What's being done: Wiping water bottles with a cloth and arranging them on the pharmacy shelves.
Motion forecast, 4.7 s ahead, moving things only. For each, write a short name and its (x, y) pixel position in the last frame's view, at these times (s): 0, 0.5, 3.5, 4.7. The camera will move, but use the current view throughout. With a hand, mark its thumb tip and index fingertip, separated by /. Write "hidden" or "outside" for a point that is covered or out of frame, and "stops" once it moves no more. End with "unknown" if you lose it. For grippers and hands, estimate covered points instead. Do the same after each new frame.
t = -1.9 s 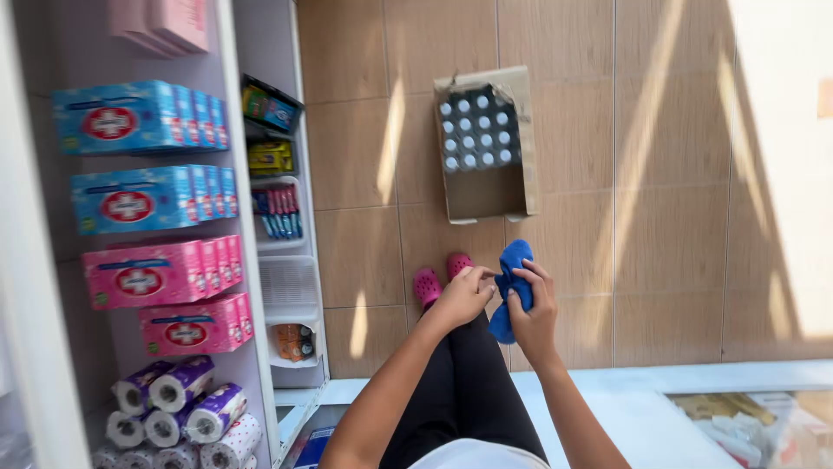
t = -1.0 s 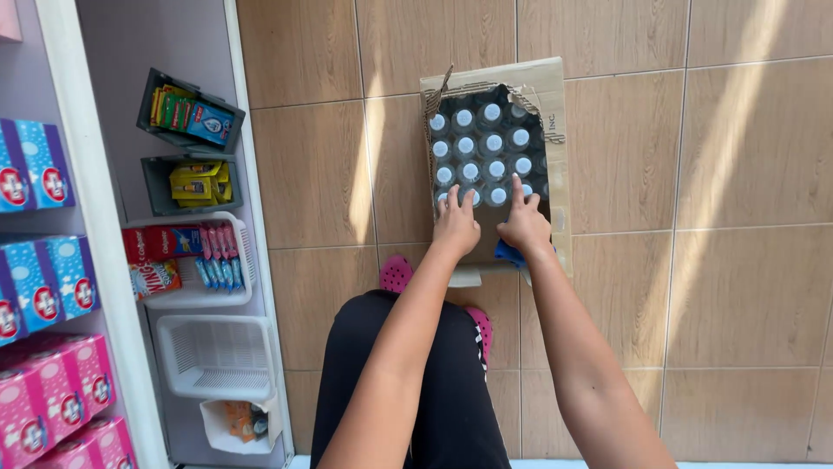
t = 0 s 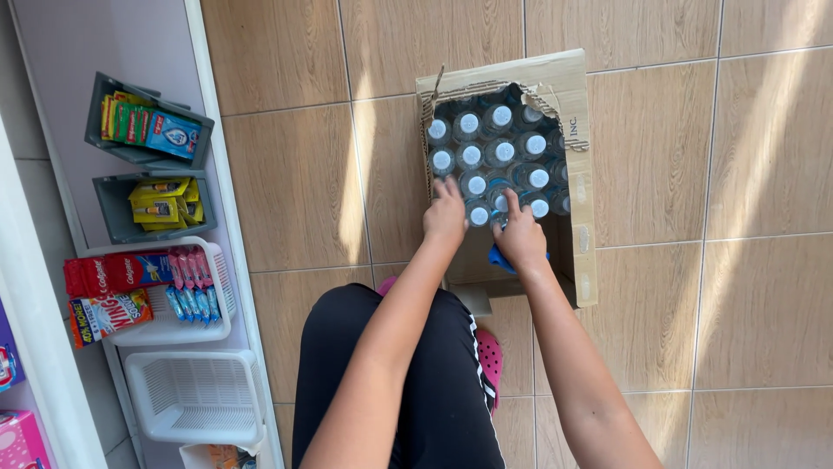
left hand: (464, 221)/(447, 175) (458, 221)/(462, 194) unknown

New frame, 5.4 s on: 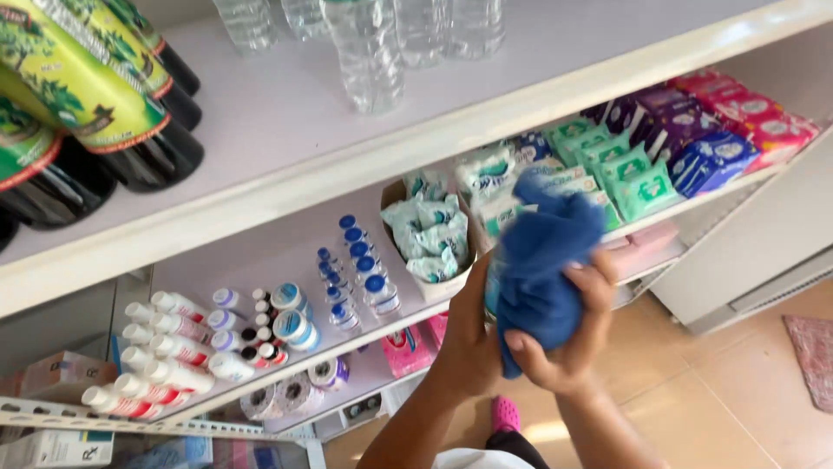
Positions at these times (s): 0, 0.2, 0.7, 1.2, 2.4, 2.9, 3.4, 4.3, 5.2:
blue cloth: (544, 267) (495, 348) (516, 336) (542, 391) (533, 396) (543, 409) (528, 399) (581, 373) (797, 227)
small water bottle with blue label: (496, 287) (464, 308) (497, 364) (514, 361) (510, 368) (526, 364) (491, 379) (539, 421) (695, 274)
left hand: (505, 308)/(487, 255) (472, 337)/(476, 302) (488, 376)/(489, 331) (515, 383)/(501, 332) (478, 367)/(498, 328) (530, 374)/(507, 330) (519, 411)/(495, 342) (565, 410)/(554, 368) (737, 330)/(652, 222)
right hand: (517, 336)/(583, 273) (479, 401)/(509, 356) (532, 361)/(536, 320) (526, 408)/(561, 354) (522, 426)/(550, 373) (542, 412)/(571, 357) (514, 443)/(541, 397) (570, 423)/(582, 381) (729, 267)/(739, 178)

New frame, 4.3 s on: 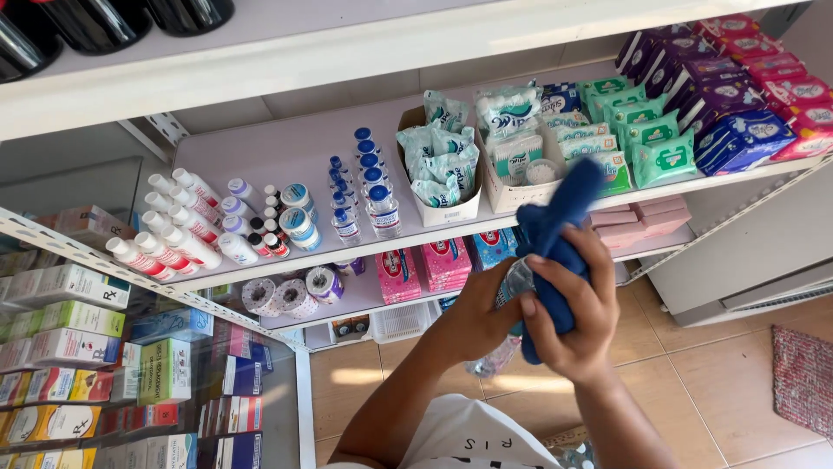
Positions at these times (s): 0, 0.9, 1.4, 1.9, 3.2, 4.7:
blue cloth: (557, 248) (800, 84) hidden hidden outside (661, 264)
small water bottle with blue label: hidden outside outside outside outside (571, 294)
small water bottle with blue label: (510, 306) (687, 138) hidden hidden outside hidden
left hand: (536, 295)/(535, 266) (711, 188)/(660, 97) unknown
right hand: (536, 294)/(555, 251) (721, 124)/(757, 30) unknown

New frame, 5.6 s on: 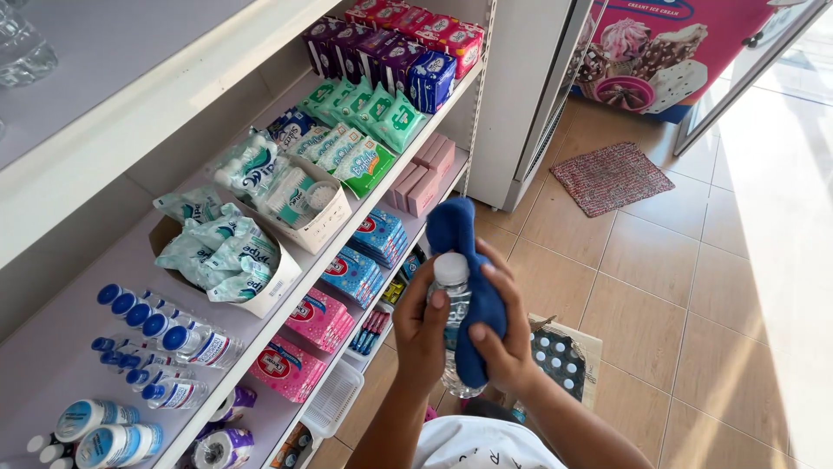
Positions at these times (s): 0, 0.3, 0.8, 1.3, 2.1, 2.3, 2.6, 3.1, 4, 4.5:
blue cloth: (474, 287) (460, 375) (515, 276) (452, 329) (438, 264) (442, 260) (425, 269) (399, 310) (397, 341) (435, 262)
small water bottle with blue label: (457, 326) (439, 320) (477, 285) (416, 282) (444, 330) (435, 306) (425, 335) (366, 314) (353, 304) (433, 333)
left hand: (439, 290)/(449, 260) (413, 277)/(436, 254) (465, 310)/(462, 260) (416, 300)/(394, 252) (438, 340)/(446, 287) (466, 337)/(427, 273) (430, 356)/(427, 284) (366, 331)/(357, 289) (327, 323)/(332, 283) (428, 335)/(434, 295)
right hand: (481, 325)/(490, 267) (449, 381)/(461, 312) (486, 307)/(536, 253) (440, 365)/(469, 313) (450, 274)/(463, 241) (436, 277)/(449, 262) (419, 312)/(433, 293) (400, 374)/(410, 327) (396, 373)/(404, 317) (456, 286)/(454, 237)

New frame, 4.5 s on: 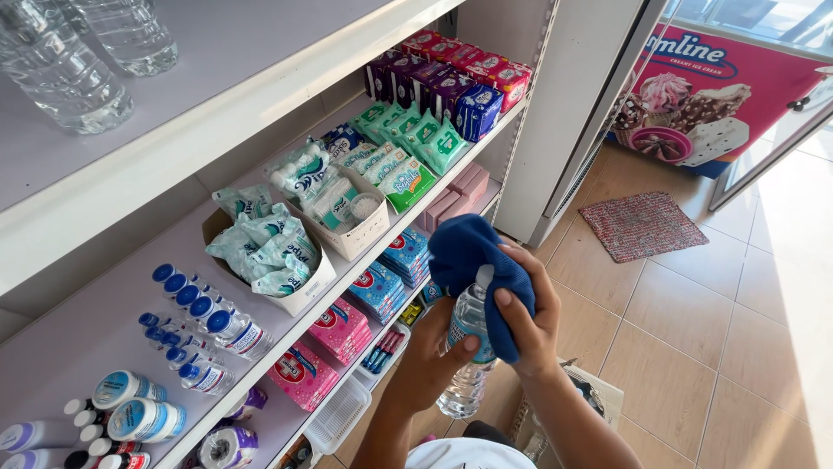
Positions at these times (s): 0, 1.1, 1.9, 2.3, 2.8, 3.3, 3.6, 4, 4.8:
blue cloth: (484, 271) (463, 339) (465, 294) (455, 126) outside outside outside outside outside
small water bottle with blue label: (470, 341) (434, 331) (460, 370) (415, 253) outside outside outside outside outside
left hand: (473, 338)/(477, 304) (465, 349)/(403, 290) (471, 345)/(464, 305) (437, 239)/(418, 194) outside outside outside outside outside
right hand: (503, 296)/(504, 250) (471, 328)/(467, 304) (471, 309)/(494, 292) (428, 177)/(453, 129) outside unknown

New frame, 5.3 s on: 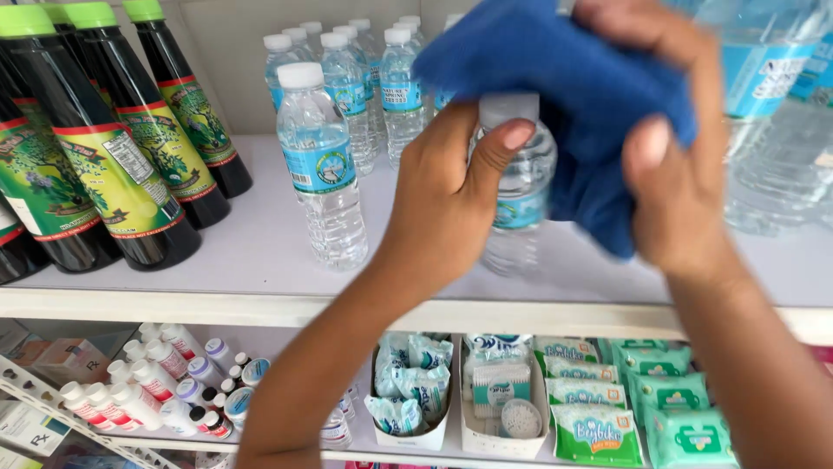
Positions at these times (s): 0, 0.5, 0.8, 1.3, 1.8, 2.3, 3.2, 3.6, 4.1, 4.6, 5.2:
blue cloth: (573, 104) (544, 397) outside outside outside outside outside outside outside outside outside
small water bottle with blue label: (515, 189) (435, 427) outside outside outside outside outside outside outside outside outside
small water bottle with blue label: (491, 117) (473, 159) (473, 159) hidden hidden hidden hidden hidden hidden hidden hidden
left hand: (533, 139)/(512, 122) (362, 446)/(444, 380) outside outside outside outside outside outside outside outside outside
right hand: (629, 149)/(604, 57) outside/(534, 430) outside outside outside outside outside outside outside outside outside

